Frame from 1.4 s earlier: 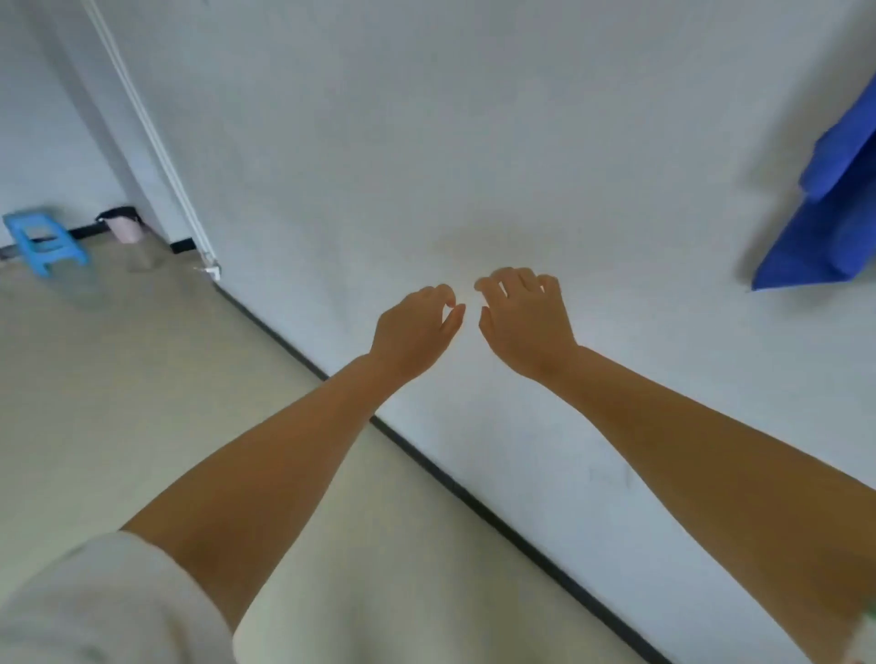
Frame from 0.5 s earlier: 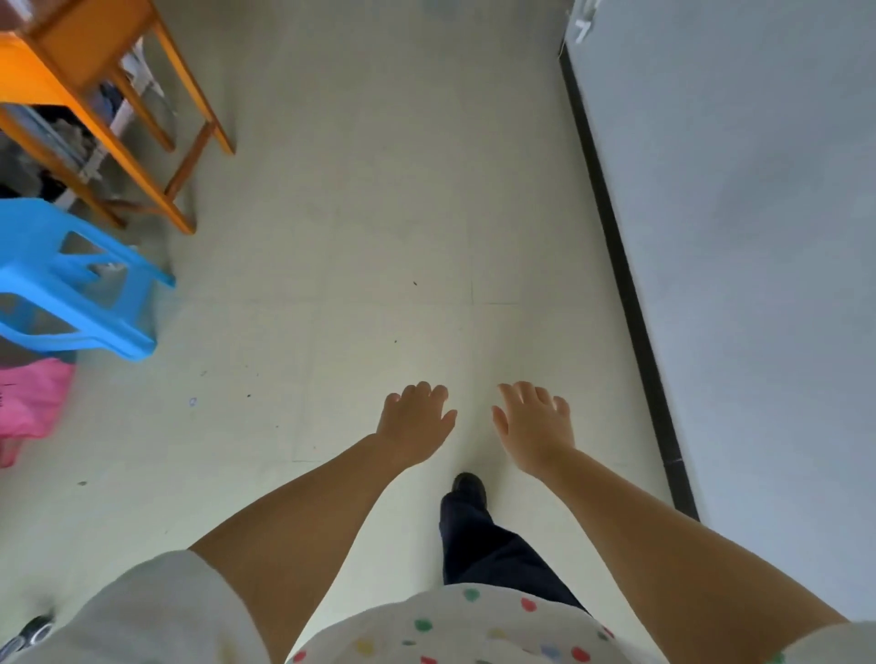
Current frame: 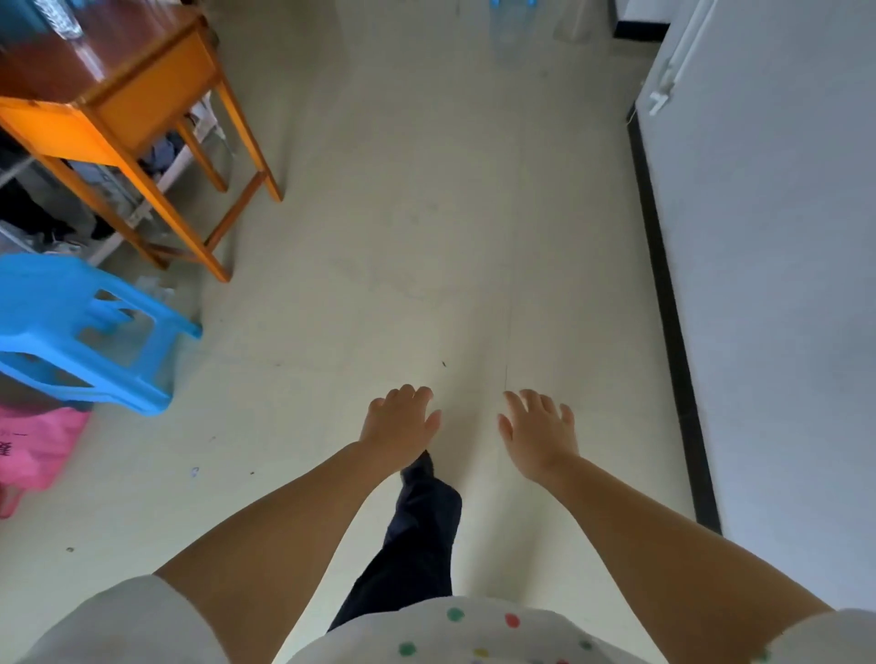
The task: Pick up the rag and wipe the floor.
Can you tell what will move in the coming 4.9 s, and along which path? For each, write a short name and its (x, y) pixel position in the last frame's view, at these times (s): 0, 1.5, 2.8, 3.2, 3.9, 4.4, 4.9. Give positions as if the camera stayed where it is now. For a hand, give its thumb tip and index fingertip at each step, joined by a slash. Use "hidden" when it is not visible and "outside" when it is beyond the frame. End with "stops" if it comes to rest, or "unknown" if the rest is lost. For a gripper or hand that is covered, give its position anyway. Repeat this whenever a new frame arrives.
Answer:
left hand: (436, 406)/(428, 393) (413, 17)/(408, 20) outside outside outside outside outside
right hand: (502, 413)/(506, 390) (452, 12)/(457, 13) outside outside outside outside outside

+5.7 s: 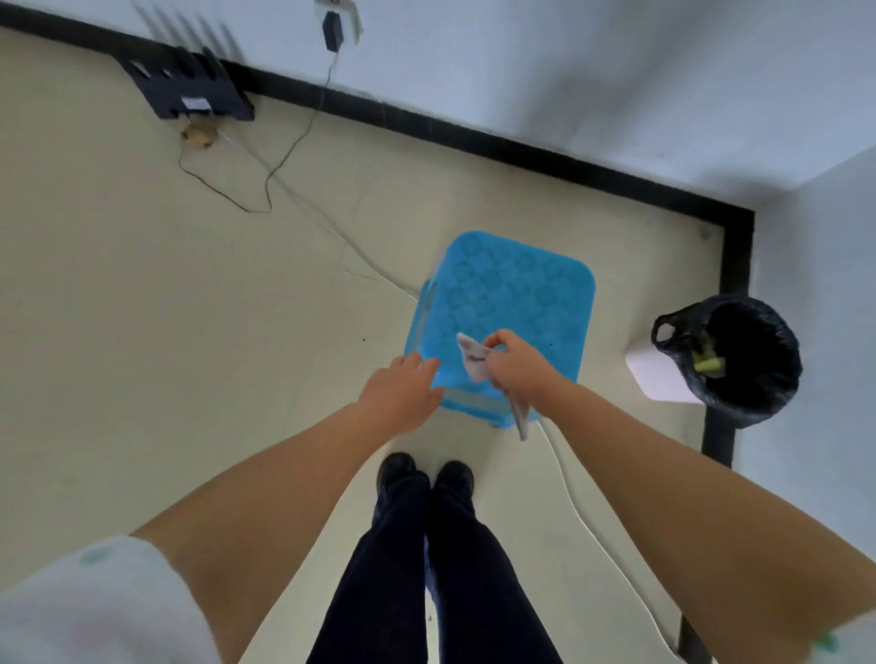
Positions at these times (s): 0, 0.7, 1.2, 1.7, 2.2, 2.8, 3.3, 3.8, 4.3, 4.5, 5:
small pale lavender rag: (486, 370) outside outside outside hidden hidden outside outside outside outside outside
left hand: (440, 381)/(434, 355) outside outside unknown
right hand: (474, 349)/(482, 350) outside outside unknown

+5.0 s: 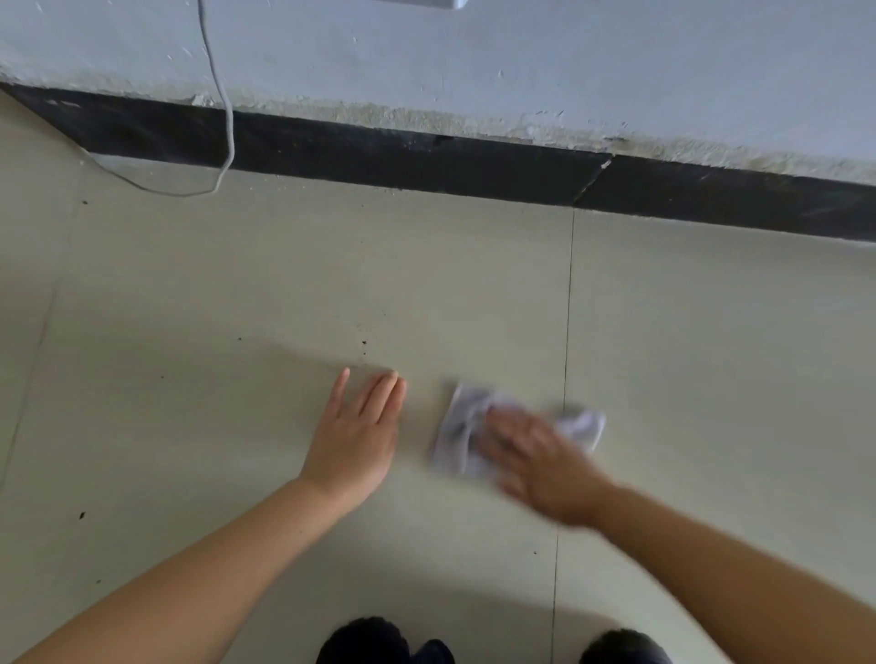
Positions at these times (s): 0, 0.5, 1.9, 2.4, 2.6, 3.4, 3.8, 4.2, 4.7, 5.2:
small pale lavender rag: (495, 434) (492, 479) (843, 407) (598, 442) (639, 255) (633, 377) (793, 334) (639, 523) outside outside
left hand: (385, 420)/(387, 385) (440, 384)/(441, 350) (532, 372)/(499, 339) (551, 471)/(514, 440) (541, 456)/(508, 418) (567, 434)/(526, 406) (548, 471)/(519, 437) (562, 490)/(527, 455) (699, 469)/(671, 422) (670, 461)/(638, 418)
right hand: (495, 470)/(484, 435) (507, 553)/(487, 493) (755, 399)/(806, 388) (623, 474)/(585, 438) (612, 293)/(621, 248) (617, 426)/(618, 375) (766, 379)/(766, 334) (649, 591)/(606, 527) (848, 479)/(872, 457) outside/(874, 455)

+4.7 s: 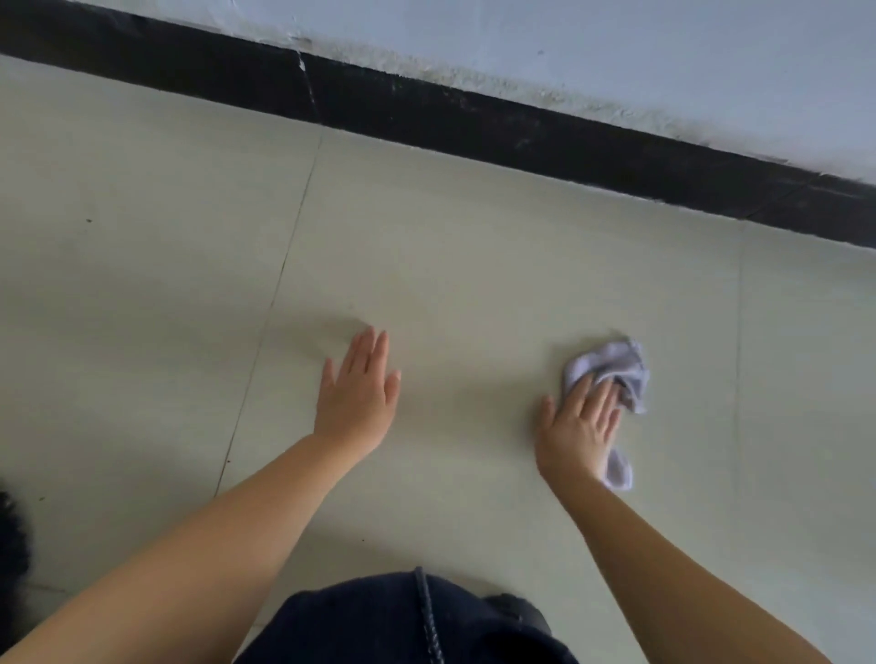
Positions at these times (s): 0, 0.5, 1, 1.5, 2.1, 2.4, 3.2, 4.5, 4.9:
small pale lavender rag: (608, 389) (598, 376) (374, 303) (643, 309) (580, 227) (662, 296) (572, 373) (652, 412) (645, 409)
left hand: (392, 370)/(381, 329) (370, 363)/(357, 324) (361, 376)/(325, 325) (383, 350)/(352, 308) (398, 354)/(382, 315) (397, 348)/(382, 304) (406, 373)/(389, 335) (437, 433)/(432, 398) (500, 267)/(487, 239)
right hand: (547, 400)/(586, 388) (571, 416)/(591, 388) (370, 343)/(360, 307) (585, 326)/(612, 314) (558, 257)/(571, 223) (609, 304)/(634, 292) (528, 413)/(546, 385) (630, 450)/(639, 408) (607, 447)/(618, 405)

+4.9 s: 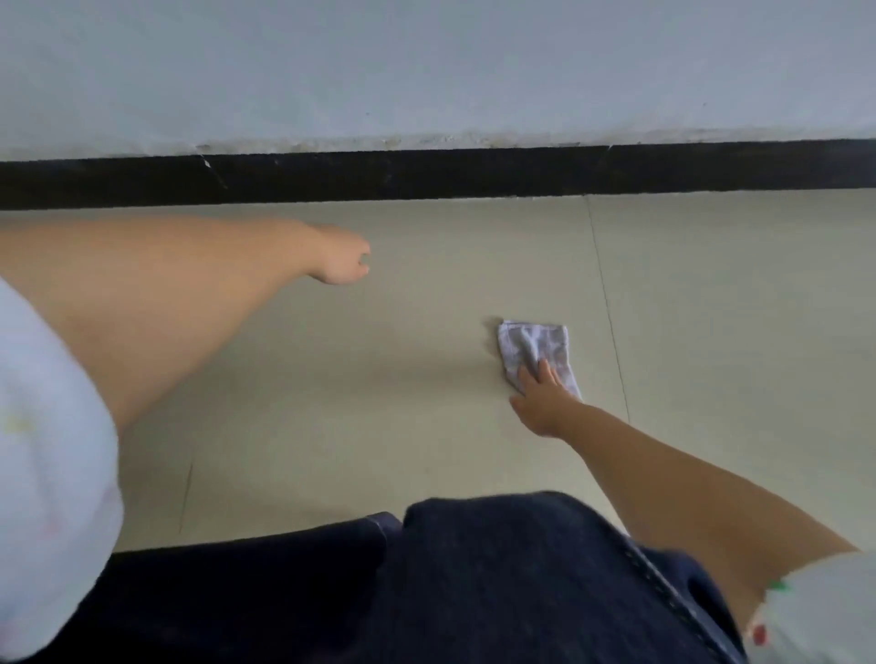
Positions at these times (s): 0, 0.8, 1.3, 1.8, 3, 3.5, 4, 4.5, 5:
small pale lavender rag: (537, 359) (536, 355) (591, 230) (609, 284) (556, 382) (732, 309) (628, 220) (629, 218) (744, 271)
left hand: (364, 266)/(359, 251) (465, 336)/(470, 309) (466, 335)/(472, 303) (464, 335)/(470, 301) (604, 303)/(607, 266) (594, 307)/(580, 281) (594, 312)/(577, 285) (609, 303)/(585, 272) (618, 309)/(583, 267)
right hand: (511, 397)/(519, 363) (529, 412)/(528, 369) (552, 271)/(571, 247) (591, 322)/(604, 296) (534, 424)/(535, 397) (690, 335)/(707, 312) (626, 264)/(618, 235) (628, 260)/(619, 232) (705, 300)/(718, 283)

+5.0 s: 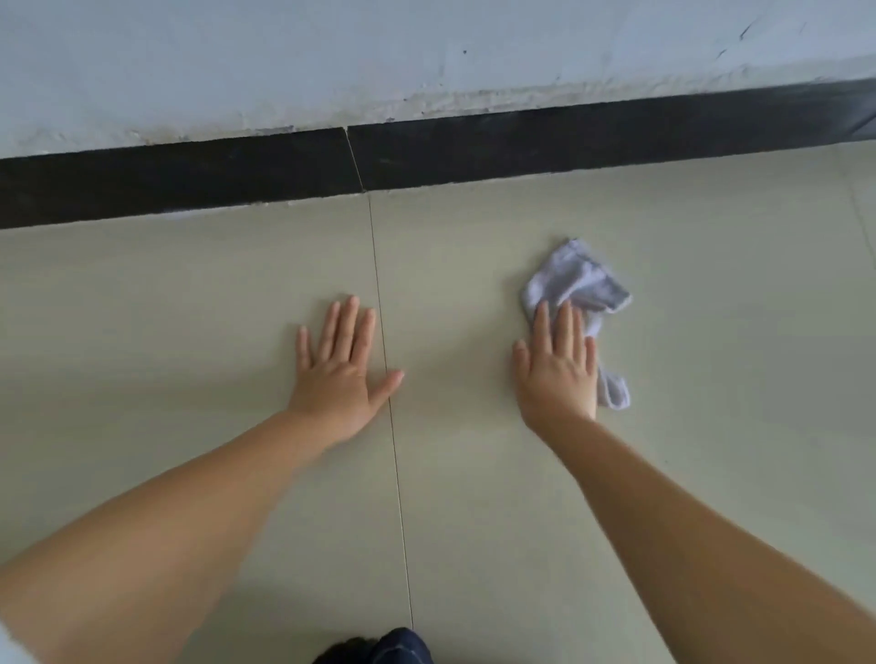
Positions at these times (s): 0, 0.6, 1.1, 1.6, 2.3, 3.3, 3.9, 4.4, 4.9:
small pale lavender rag: (575, 296) (718, 370) (629, 386) (532, 316) (430, 237) (515, 397) (496, 388) (599, 337) (710, 352)
left hand: (402, 367)/(362, 304) (398, 364)/(365, 302) (438, 352)/(429, 304) (435, 364)/(426, 320) (433, 363)/(425, 315) (432, 366)/(428, 319) (452, 346)/(426, 306) (533, 391)/(492, 355) (566, 404)/(532, 362)
right hand: (524, 341)/(549, 309) (652, 395)/(690, 374) (612, 453)/(626, 413) (511, 384)/(514, 348) (424, 285)/(414, 248) (476, 469)/(497, 403) (519, 470)/(502, 429) (604, 407)/(587, 355) (670, 417)/(679, 378)

